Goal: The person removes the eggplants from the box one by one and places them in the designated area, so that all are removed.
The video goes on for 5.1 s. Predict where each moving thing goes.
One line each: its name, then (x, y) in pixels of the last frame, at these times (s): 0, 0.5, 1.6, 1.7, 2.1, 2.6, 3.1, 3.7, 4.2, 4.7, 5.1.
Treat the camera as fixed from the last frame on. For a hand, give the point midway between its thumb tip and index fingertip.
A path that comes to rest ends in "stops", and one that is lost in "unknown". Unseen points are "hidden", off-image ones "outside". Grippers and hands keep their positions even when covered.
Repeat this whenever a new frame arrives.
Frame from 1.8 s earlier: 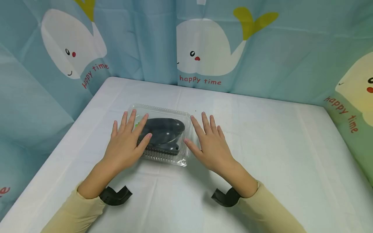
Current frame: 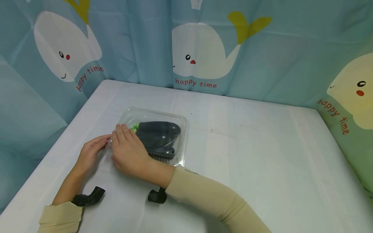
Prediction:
left hand: (117, 137) (115, 143) (112, 152) (112, 152) (113, 153) (113, 153) (111, 154) (114, 154) (114, 156) (113, 156) (118, 153)
right hand: (120, 144) (119, 143) (118, 142) (118, 143) (118, 141) (121, 137) (118, 140) (120, 141) (143, 142) (162, 149) (163, 149)

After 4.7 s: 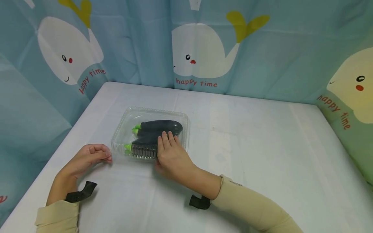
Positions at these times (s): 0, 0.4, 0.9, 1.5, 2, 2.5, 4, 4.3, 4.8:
left hand: (116, 156) (122, 153) (138, 155) (150, 158) (157, 159) (162, 160) (164, 162) (164, 160) (141, 154)
right hand: (165, 148) (165, 148) (165, 148) (166, 148) (166, 148) (166, 148) (174, 143) (171, 141) (170, 134)

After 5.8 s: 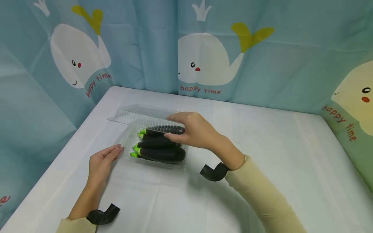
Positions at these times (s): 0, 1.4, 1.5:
clear plastic clamshell box: (154, 134) (162, 123) (162, 123)
right hand: (173, 128) (205, 72) (205, 73)

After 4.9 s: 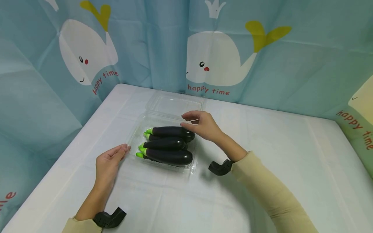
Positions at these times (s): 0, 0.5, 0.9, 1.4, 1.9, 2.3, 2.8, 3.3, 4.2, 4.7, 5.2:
dark purple eggplant with green stem: (172, 132) (171, 131) (171, 132) (174, 125) (181, 122) (190, 121) (204, 121) (219, 124) (215, 135) stops
right hand: (189, 121) (180, 129) (178, 131) (182, 125) (190, 120) (199, 118) (214, 118) (229, 122) (225, 132) (224, 133) (229, 129)

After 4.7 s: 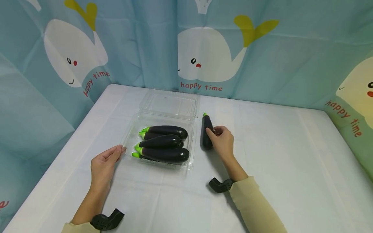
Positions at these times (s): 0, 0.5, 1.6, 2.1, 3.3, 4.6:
dark purple eggplant with green stem: (160, 142) (160, 142) (160, 142) (160, 142) (161, 138) (190, 121)
right hand: (218, 129) (223, 125) (200, 124) (186, 128) (171, 137) (205, 121)

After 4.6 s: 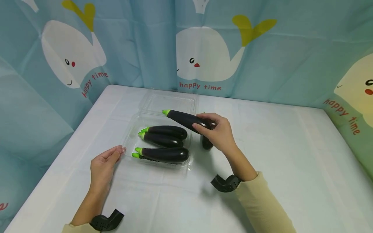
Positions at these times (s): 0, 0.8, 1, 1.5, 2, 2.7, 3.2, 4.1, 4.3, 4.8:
dark purple eggplant with green stem: (189, 120) (218, 124) (221, 123) (225, 126) (223, 129) (220, 132) (219, 132) (216, 126) stops
right hand: (204, 121) (232, 125) (236, 125) (238, 127) (236, 130) (231, 134) (232, 133) (222, 122) (217, 122) (201, 128)

